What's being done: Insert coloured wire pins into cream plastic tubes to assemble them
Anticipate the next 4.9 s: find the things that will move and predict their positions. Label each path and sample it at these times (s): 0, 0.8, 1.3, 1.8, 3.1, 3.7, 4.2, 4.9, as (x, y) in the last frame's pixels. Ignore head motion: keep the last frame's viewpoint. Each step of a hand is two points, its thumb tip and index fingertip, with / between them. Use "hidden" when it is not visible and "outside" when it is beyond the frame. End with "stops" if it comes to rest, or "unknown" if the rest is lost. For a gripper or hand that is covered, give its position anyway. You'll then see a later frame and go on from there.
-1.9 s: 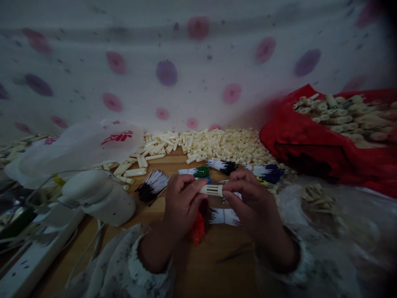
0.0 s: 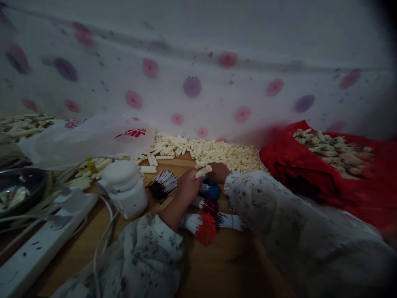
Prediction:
cream slotted plastic tube: (203, 171) (214, 182) (223, 190) (219, 186) (226, 200) (230, 192) (228, 190) (196, 168)
green-tipped wire pin: hidden hidden hidden (233, 190) (245, 200) (235, 193) (232, 191) hidden
right hand: (205, 176)/(206, 173) (219, 174)/(219, 175) (229, 194)/(228, 196) (238, 193)/(235, 191) (250, 206)/(248, 203) (244, 194)/(242, 196) (240, 191)/(238, 193) (223, 187)/(219, 189)

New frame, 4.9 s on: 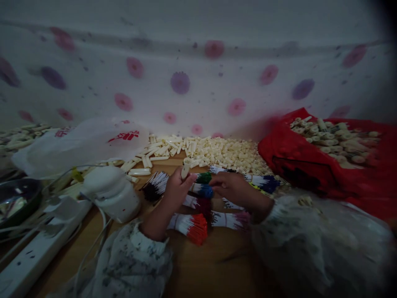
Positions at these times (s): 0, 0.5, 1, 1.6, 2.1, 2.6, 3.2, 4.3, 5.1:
cream slotted plastic tube: (185, 170) (202, 179) (202, 180) (199, 184) (201, 187) (204, 198) (214, 197) (215, 191) (194, 179)
blue-tipped wire pin: hidden hidden (216, 187) (216, 188) (220, 195) (234, 207) (226, 200) (218, 192) hidden
left hand: (193, 175)/(191, 178) (193, 188)/(199, 187) (197, 188)/(199, 188) (212, 193)/(209, 195) (216, 195)/(214, 199) (214, 193)/(212, 198) (220, 203)/(217, 190) (213, 192)/(211, 189) (204, 187)/(200, 188)
right hand: (214, 187)/(210, 189) (206, 183)/(207, 184) (224, 184)/(224, 188) (221, 189)/(219, 183) (225, 189)/(222, 190) (260, 235)/(262, 222) (230, 201)/(226, 204) (231, 192)/(224, 192) (203, 199)/(203, 198)

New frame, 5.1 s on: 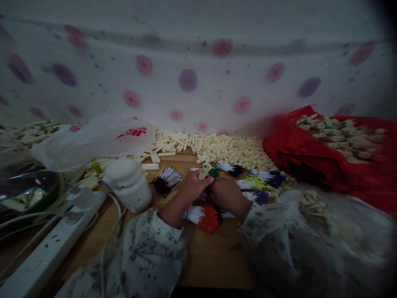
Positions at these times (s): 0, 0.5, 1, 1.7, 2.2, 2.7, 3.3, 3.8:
cream slotted plastic tube: (204, 171) (205, 172) (206, 173) (207, 174) (211, 181) (212, 175) (212, 177) (214, 188)
dark red-tipped wire pin: hidden hidden hidden hidden hidden (217, 193) (229, 189) (255, 193)
right hand: (212, 190)/(211, 190) (217, 196)/(218, 197) (213, 200)/(210, 200) (230, 196)/(230, 197) (220, 192)/(219, 196) (235, 190)/(232, 193) (232, 185)/(231, 186) (286, 212)/(283, 209)

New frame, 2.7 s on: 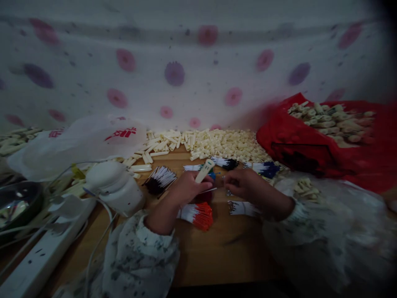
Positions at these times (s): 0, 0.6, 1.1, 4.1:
cream slotted plastic tube: (204, 171) (204, 174) (206, 185) (198, 166)
dark red-tipped wire pin: (211, 190) (221, 184) (242, 189) hidden
left hand: (212, 185)/(213, 184) (220, 187)/(219, 191) (214, 178)/(215, 181) (196, 166)/(202, 175)
right hand: (229, 185)/(226, 188) (223, 181)/(223, 181) (274, 207)/(271, 204) (215, 200)/(215, 204)

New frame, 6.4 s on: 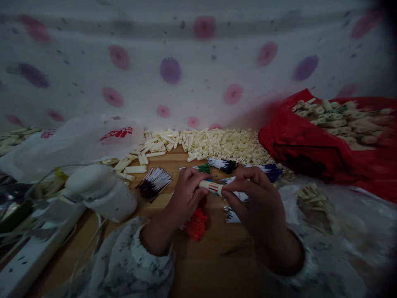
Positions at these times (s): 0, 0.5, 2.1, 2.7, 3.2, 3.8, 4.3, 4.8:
cream slotted plastic tube: (212, 188) (211, 184) (235, 233) (197, 185) (201, 199) (203, 201) (204, 201) (217, 196)
pink-tipped wire pin: hidden hidden (253, 205) (221, 187) (261, 209) (227, 229) (227, 223) (232, 204)
left hand: (208, 191)/(213, 178) (209, 188)/(207, 178) (227, 218)/(236, 218) (216, 192)/(215, 197) (214, 189)/(213, 197) (213, 192)/(212, 198) (213, 193)/(212, 197) (221, 204)/(217, 186)
right hand: (228, 188)/(225, 191) (225, 187)/(220, 187) (273, 205)/(273, 211) (224, 189)/(223, 185) (293, 223)/(285, 218) (248, 246)/(237, 247) (241, 239)/(230, 240) (240, 209)/(231, 204)

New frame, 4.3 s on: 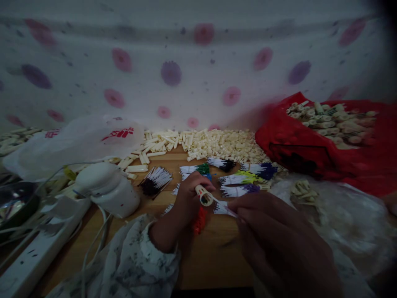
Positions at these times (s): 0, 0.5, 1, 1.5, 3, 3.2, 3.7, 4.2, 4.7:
cream slotted plastic tube: (204, 195) (216, 190) (222, 190) (220, 190) (213, 185) (208, 182) (201, 185) (200, 188) (205, 189)
pink-tipped wire pin: (226, 208) (230, 196) (226, 192) hidden hidden hidden hidden hidden hidden
purple-tipped wire pin: hidden hidden hidden hidden (236, 198) (224, 184) (219, 183) (233, 195) (227, 189)
left hand: (213, 188)/(212, 192) (220, 196)/(216, 182) (218, 192)/(216, 183) (217, 188)/(215, 185) (226, 192)/(227, 193) (222, 190)/(218, 194) (217, 185)/(217, 188) (211, 180)/(209, 187) (208, 183)/(207, 186)
right hand: (237, 221)/(228, 220) (237, 201)/(229, 195) (237, 193)/(233, 196) (255, 189)/(248, 187) (245, 193)/(238, 195) (222, 185)/(215, 184) (226, 180)/(223, 183) (250, 212)/(238, 209) (234, 195)/(228, 188)

